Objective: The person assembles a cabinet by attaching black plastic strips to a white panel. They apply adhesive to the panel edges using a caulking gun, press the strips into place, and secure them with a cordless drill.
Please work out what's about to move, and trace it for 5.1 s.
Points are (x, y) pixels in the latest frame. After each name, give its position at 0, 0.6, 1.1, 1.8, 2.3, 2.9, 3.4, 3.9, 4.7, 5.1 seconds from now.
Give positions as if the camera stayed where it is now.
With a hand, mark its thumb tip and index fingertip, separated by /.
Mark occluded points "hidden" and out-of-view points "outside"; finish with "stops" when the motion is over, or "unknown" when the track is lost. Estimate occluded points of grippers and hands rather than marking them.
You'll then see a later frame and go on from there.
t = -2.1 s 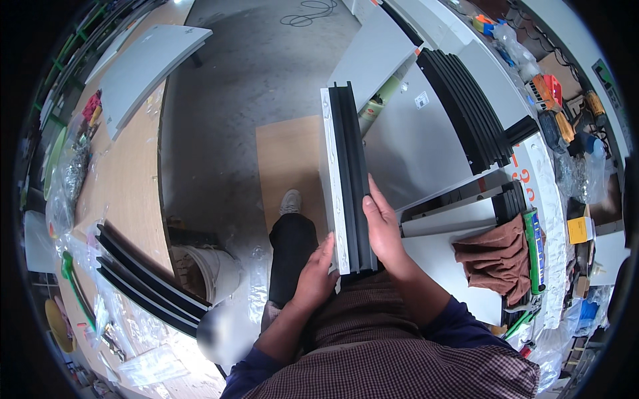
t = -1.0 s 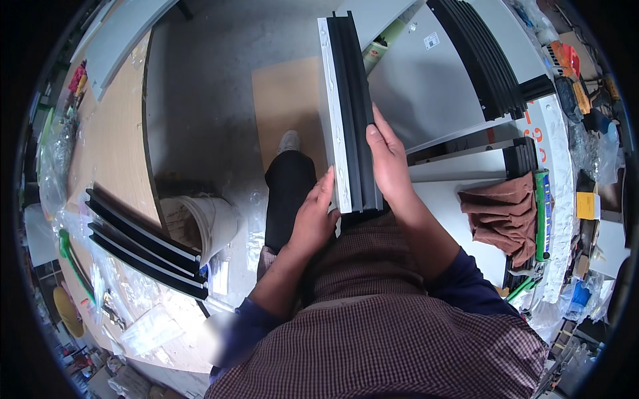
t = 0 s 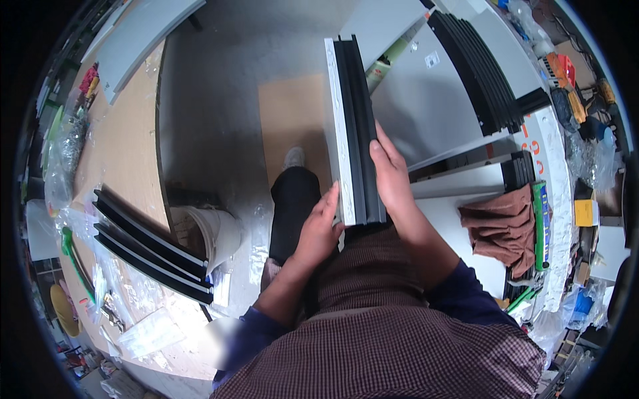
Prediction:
white cabinet panel: (338, 134) (339, 131) (336, 132) (332, 135) (332, 137) (333, 141) (331, 146) (328, 145) (337, 130) (336, 129)
black plastic strip: (360, 130) (363, 125) (363, 122) (363, 121) (357, 122) (355, 123) (353, 126) (353, 129) (394, 126) (396, 123)
left hand: (344, 224)/(336, 182) (349, 225)/(341, 184) (349, 225)/(342, 183) (356, 222)/(344, 181) (360, 220)/(346, 180) (361, 220)/(345, 178) (358, 218)/(343, 178) (365, 224)/(342, 179) (376, 220)/(373, 188) (389, 240)/(380, 190)
right hand: (374, 141)/(373, 122) (379, 141)/(381, 120) (374, 142)/(382, 115) (370, 140)/(377, 107) (360, 135)/(369, 102) (355, 140)/(365, 105) (352, 145)/(362, 110) (351, 146)/(361, 112) (374, 33)/(356, 39) (362, 36)/(350, 43)

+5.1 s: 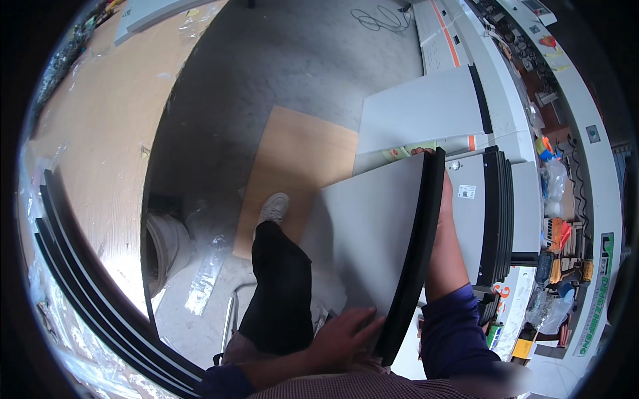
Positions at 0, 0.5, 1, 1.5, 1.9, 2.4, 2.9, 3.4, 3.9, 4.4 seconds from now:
white cabinet panel: (367, 241) (371, 245) (367, 261) (375, 276) (378, 268) (355, 249) (330, 232) (343, 208) (338, 196) (331, 202)
black plastic strip: (421, 257) (412, 257) (396, 255) (395, 267) (383, 258) (354, 228) (328, 188) (343, 159) (351, 149) (354, 146)
left hand: (372, 357)/(383, 317) (373, 355)/(376, 313) (361, 344)/(367, 309) (354, 336)/(361, 310) (347, 329)/(355, 304) (282, 304)/(278, 286) (234, 259)/(227, 234) (225, 181)/(215, 158) (220, 169)/(206, 148) (231, 163)/(224, 140)
right hand: (439, 152)/(422, 150) (425, 149)/(416, 147) (371, 301)/(369, 282) (360, 340)/(367, 315) (345, 337)/(360, 315) (371, 285)/(374, 269) (411, 176)/(412, 159) (418, 187)/(419, 179) (427, 185)/(437, 172) (430, 183)/(440, 168)

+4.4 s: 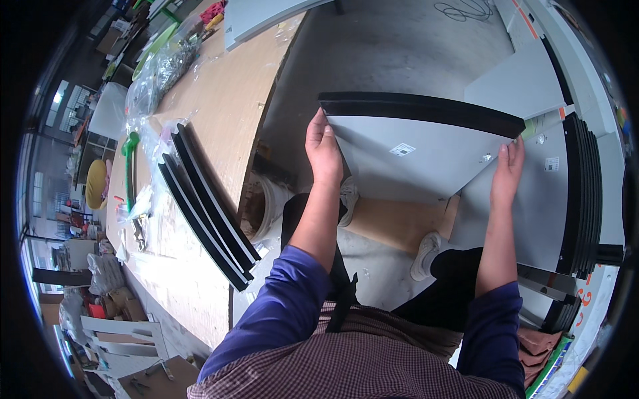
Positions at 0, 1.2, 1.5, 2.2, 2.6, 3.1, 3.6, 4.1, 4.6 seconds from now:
white cabinet panel: (409, 158) (418, 168) (433, 174) (430, 176) (431, 179) (431, 178) (426, 184) (436, 178) (430, 172)
black plastic strip: (423, 108) (445, 135) (460, 143) (452, 146) (452, 145) (454, 142) (446, 146) (438, 144) (428, 136)
left hand: (327, 124)/(321, 108) (352, 153)/(346, 137) (366, 163)/(356, 138) (358, 157)/(350, 145) (359, 156)/(351, 145) (360, 155)/(353, 150) (356, 159)/(336, 137) (330, 153)/(325, 144) (304, 147)/(300, 140)
right hand: (504, 145)/(516, 133) (537, 171)/(535, 160) (547, 175)/(544, 167) (538, 171)/(541, 161) (539, 172)/(540, 161) (538, 170)/(540, 159) (537, 173)/(538, 163) (516, 171)/(523, 160) (499, 164)/(509, 154)

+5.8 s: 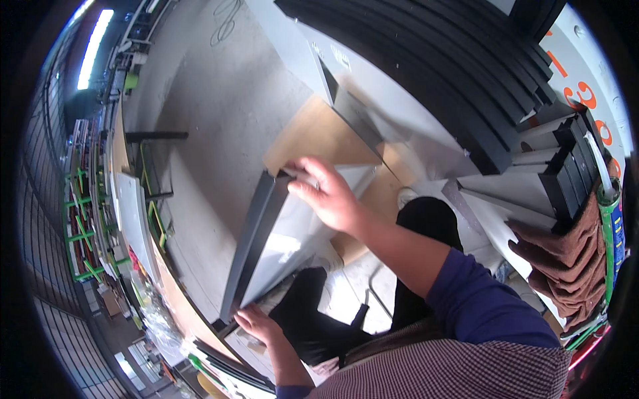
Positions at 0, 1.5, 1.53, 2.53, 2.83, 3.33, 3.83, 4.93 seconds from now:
white cabinet panel: (296, 237) (316, 266) (315, 267) (306, 242) (308, 252) (313, 227) (326, 254) (321, 262)
black plastic strip: (252, 241) (283, 271) (282, 272) (244, 281) (222, 299) (254, 268) (272, 249) (306, 271)
left hand: (236, 311)/(234, 302) (241, 318)/(270, 281) (242, 308)/(271, 276) (283, 306)/(267, 303) (288, 312)/(277, 310) (290, 300)/(282, 299) (287, 259)/(287, 252) (316, 289)/(269, 262)
right hand: (286, 186)/(285, 166) (331, 288)/(342, 256) (331, 288)/(341, 256) (392, 199)/(393, 198) (395, 189)/(395, 187) (373, 195)/(377, 200) (387, 258)/(387, 246) (354, 357)/(352, 348)

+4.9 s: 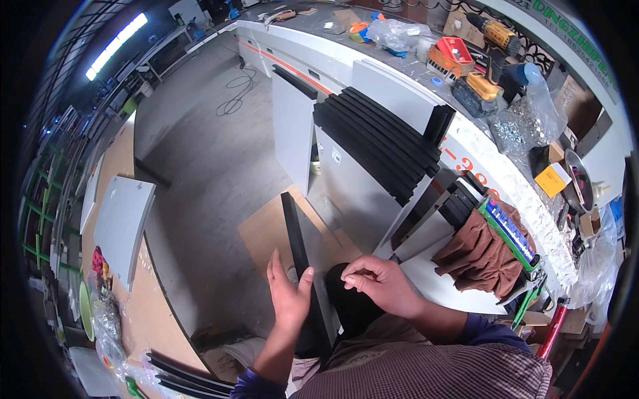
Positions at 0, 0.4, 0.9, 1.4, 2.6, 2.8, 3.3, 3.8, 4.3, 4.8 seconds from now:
yellow and black cordless drill: (492, 58) (492, 58) (495, 59) (492, 57) (369, 380) (377, 377) (393, 372) (432, 351) (430, 369) (421, 386)
small metal screw: (343, 279) (338, 290) (224, 296) (221, 311) (290, 327) (293, 328) (306, 331) (359, 271) (372, 275) (365, 294)
left hand: (311, 270)/(280, 253) (333, 292)/(338, 282) (218, 297)/(225, 299) (216, 309)/(223, 308) (274, 323)/(288, 324) (278, 323)/(291, 326) (295, 325)/(308, 328) (327, 356)/(283, 335) (334, 332)/(325, 328) (323, 331)/(307, 315)
right hand: (347, 279)/(345, 279) (354, 289)/(344, 272) (498, 69)/(510, 64) (486, 52)/(489, 50) (390, 358)/(387, 330) (390, 359)/(389, 331) (396, 357)/(394, 333) (422, 340)/(415, 312) (428, 346)/(424, 315) (423, 358)/(420, 328)

